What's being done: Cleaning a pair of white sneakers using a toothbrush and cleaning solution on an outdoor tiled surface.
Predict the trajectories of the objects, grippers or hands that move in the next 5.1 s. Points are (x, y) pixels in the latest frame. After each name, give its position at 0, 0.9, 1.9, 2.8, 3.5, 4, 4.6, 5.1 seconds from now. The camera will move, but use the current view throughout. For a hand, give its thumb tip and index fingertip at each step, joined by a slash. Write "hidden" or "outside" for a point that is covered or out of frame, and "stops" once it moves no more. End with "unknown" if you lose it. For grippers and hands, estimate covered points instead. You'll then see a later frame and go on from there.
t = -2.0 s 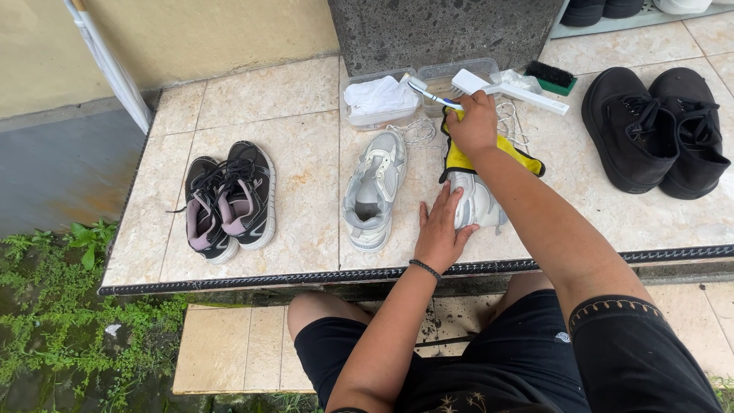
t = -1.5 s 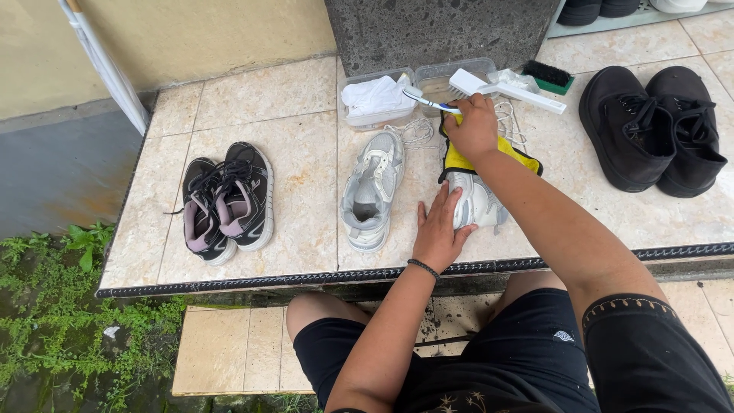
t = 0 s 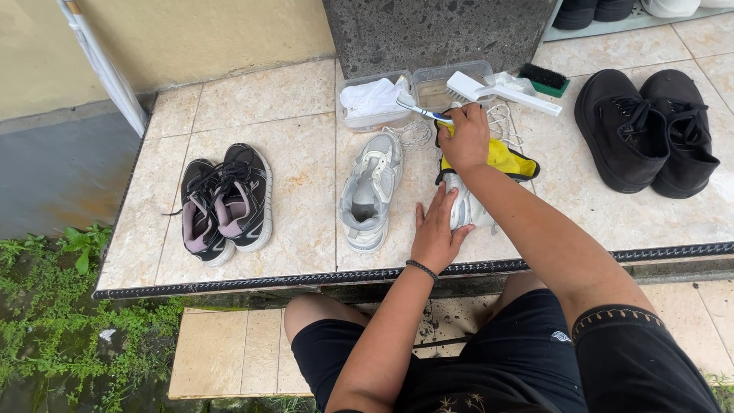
white and blue toothbrush: (429, 114) (430, 113) (432, 114) (428, 121) (429, 137) (433, 145) (431, 162) (456, 130)
yellow cloth with black trim: (498, 158) (499, 160) (501, 160) (501, 159) (506, 163) (510, 164) (512, 162) (488, 175)
right hand: (445, 127)/(449, 118) (445, 128)/(449, 120) (445, 129)/(453, 122) (445, 132)/(449, 125) (442, 149)/(445, 135) (445, 158)/(447, 143) (445, 172)/(447, 158) (465, 149)/(463, 145)

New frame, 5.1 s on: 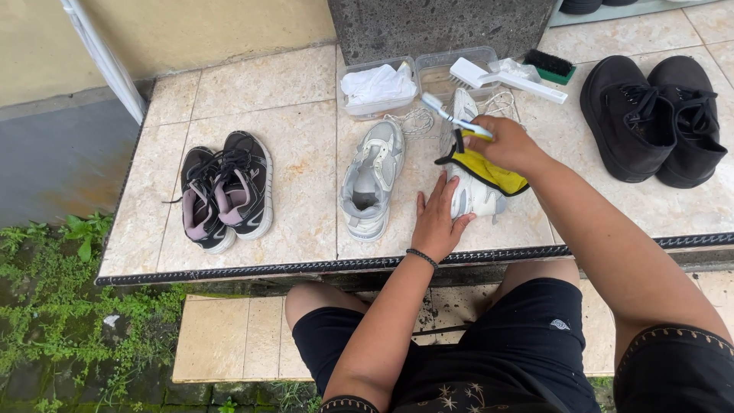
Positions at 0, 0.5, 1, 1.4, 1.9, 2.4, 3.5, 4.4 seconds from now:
white and blue toothbrush: (458, 120) (443, 168) (455, 166) (464, 189) (481, 181) (539, 136) (521, 149) (486, 170)
yellow cloth with black trim: (490, 168) (511, 157) (506, 156) (510, 160) (518, 162) (520, 177) (520, 181) (529, 177)
white and grey sneaker: (470, 161) (464, 150) (466, 149) (468, 149) (468, 150) (460, 152) (445, 162) (446, 163)
left hand: (474, 213)/(455, 176) (473, 213)/(445, 178) (473, 211)/(445, 176) (473, 213)/(446, 178) (471, 210)/(446, 176) (459, 207)/(429, 177) (466, 211)/(420, 185) (443, 197)/(410, 188)
right hand: (467, 140)/(465, 136) (458, 177)/(456, 166) (469, 182)/(467, 168) (477, 200)/(475, 187) (486, 193)/(486, 180) (525, 164)/(532, 161) (522, 170)/(529, 162) (469, 195)/(479, 183)

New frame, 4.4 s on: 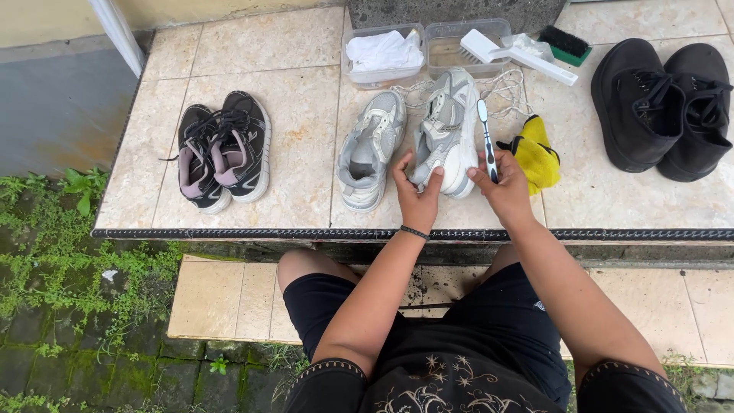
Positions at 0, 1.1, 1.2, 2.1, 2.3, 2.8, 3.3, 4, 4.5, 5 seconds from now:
white and blue toothbrush: (489, 143) (454, 147) (453, 139) (451, 141) (460, 167) (469, 121) (450, 123) (450, 113) (455, 131) (456, 86)
white and grey sneaker: (448, 133) (424, 135) stops
left hand: (442, 169)/(410, 158) (455, 190)/(415, 155) stops
right hand: (468, 169)/(481, 157) (471, 173)/(464, 151) (469, 165)/(463, 142) (465, 169)/(459, 147) (476, 194)/(470, 172) (478, 148)/(475, 127) (463, 151)/(458, 129) (465, 140)/(460, 118) (469, 160)/(463, 136) (470, 108)/(464, 89)

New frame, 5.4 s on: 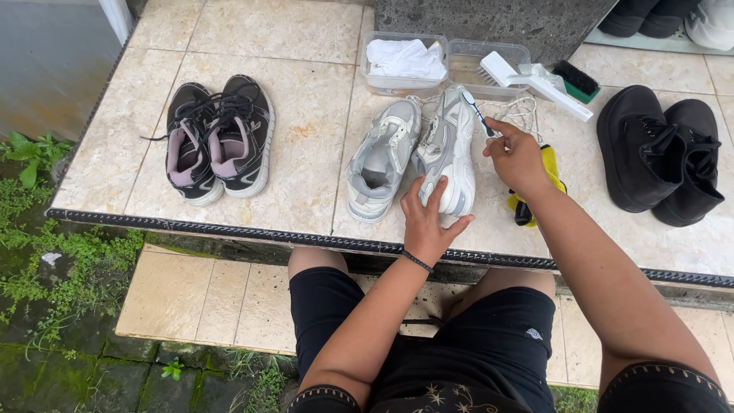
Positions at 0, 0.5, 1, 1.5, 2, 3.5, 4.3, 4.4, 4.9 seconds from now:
white and blue toothbrush: (481, 117) (482, 119) (477, 101) (473, 97) (474, 102) (476, 98) (473, 99) (471, 99) (475, 94)
right hand: (495, 142)/(488, 122) (501, 139)/(489, 122) (494, 120)/(485, 106) (488, 116)/(481, 102) (491, 118)/(484, 103) (493, 113)/(486, 100) (495, 113)/(486, 101) (496, 113)/(485, 101) (494, 104)/(482, 94)

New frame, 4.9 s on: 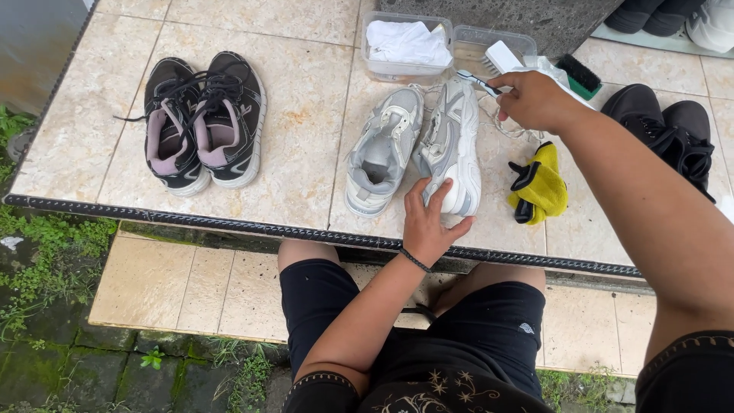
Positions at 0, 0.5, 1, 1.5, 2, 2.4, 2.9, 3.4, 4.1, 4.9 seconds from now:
white and blue toothbrush: (483, 85) (475, 88) (473, 94) (484, 131) (478, 120) (478, 128) (480, 145) (474, 118) (472, 133) (474, 152)
right hand: (503, 96)/(490, 85) (494, 107)/(484, 94) (491, 112)/(481, 96) (502, 161)/(492, 141) (493, 147)/(483, 123) (492, 157)/(484, 131) (496, 176)/(485, 149) (487, 146)/(479, 120) (485, 161)/(479, 135) (486, 180)/(479, 154)

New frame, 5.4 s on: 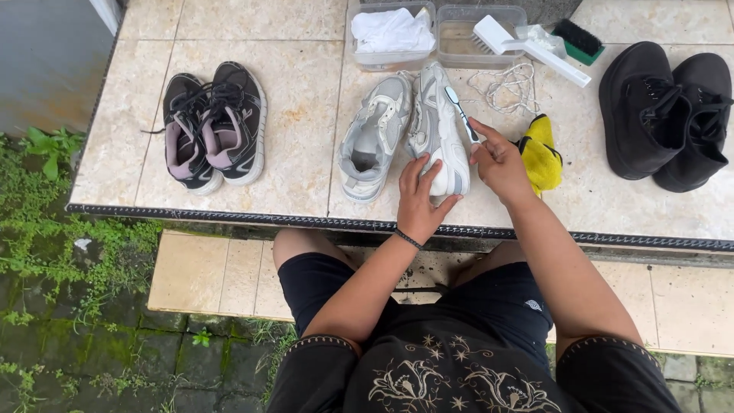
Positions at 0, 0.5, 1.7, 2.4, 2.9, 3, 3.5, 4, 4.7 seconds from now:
white and blue toothbrush: (463, 117) (459, 106) (461, 122) (473, 165) (466, 153) (474, 167) (469, 126) (465, 163) (465, 160)
right hand: (478, 148)/(470, 122) (472, 136)/(464, 112) (473, 150)/(467, 126) (487, 195)/(482, 169) (483, 180)/(474, 155) (491, 196)/(483, 171) (481, 156)/(475, 131) (479, 193)/(473, 167) (480, 188)/(473, 163)

